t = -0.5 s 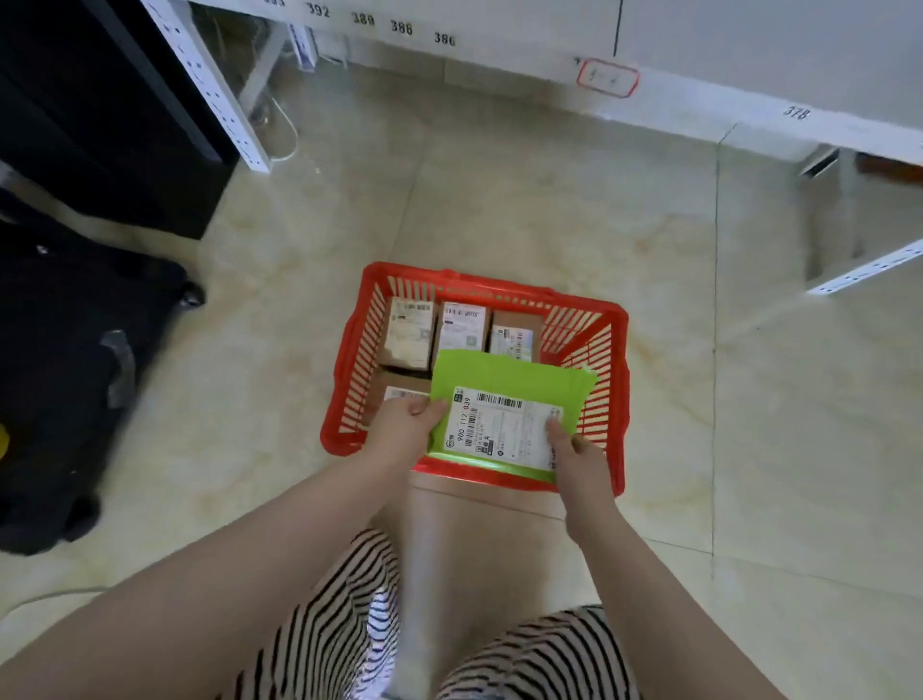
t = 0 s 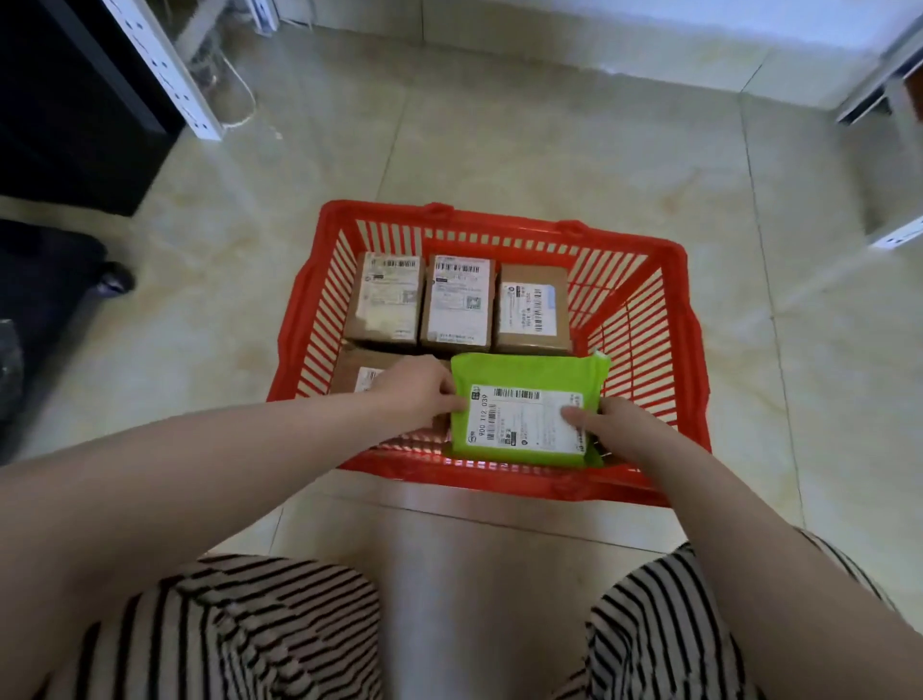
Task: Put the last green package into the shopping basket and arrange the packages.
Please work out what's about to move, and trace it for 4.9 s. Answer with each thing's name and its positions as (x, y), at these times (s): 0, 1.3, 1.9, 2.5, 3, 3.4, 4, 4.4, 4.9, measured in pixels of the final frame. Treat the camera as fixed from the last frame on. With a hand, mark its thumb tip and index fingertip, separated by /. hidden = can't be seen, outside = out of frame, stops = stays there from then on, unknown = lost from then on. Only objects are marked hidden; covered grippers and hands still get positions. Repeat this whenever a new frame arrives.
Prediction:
green plastic mailer with white label: (526, 410) (504, 413) (505, 413) (501, 410) (504, 408) (505, 402) (515, 405) (518, 405) (498, 406)
left hand: (468, 399)/(452, 410) (470, 432)/(464, 333) (468, 425)/(458, 329) (464, 420)/(458, 331) (468, 420)/(464, 327) (468, 415)/(464, 323) (468, 391)/(462, 307) (474, 384)/(468, 305) (467, 401)/(464, 315)
right hand: (561, 409)/(566, 417) (523, 371)/(561, 372) (506, 402)/(525, 387) (506, 397)/(530, 376) (506, 402)/(533, 379) (508, 393)/(532, 371) (523, 377)/(575, 364) (535, 388)/(552, 385) (511, 397)/(534, 374)

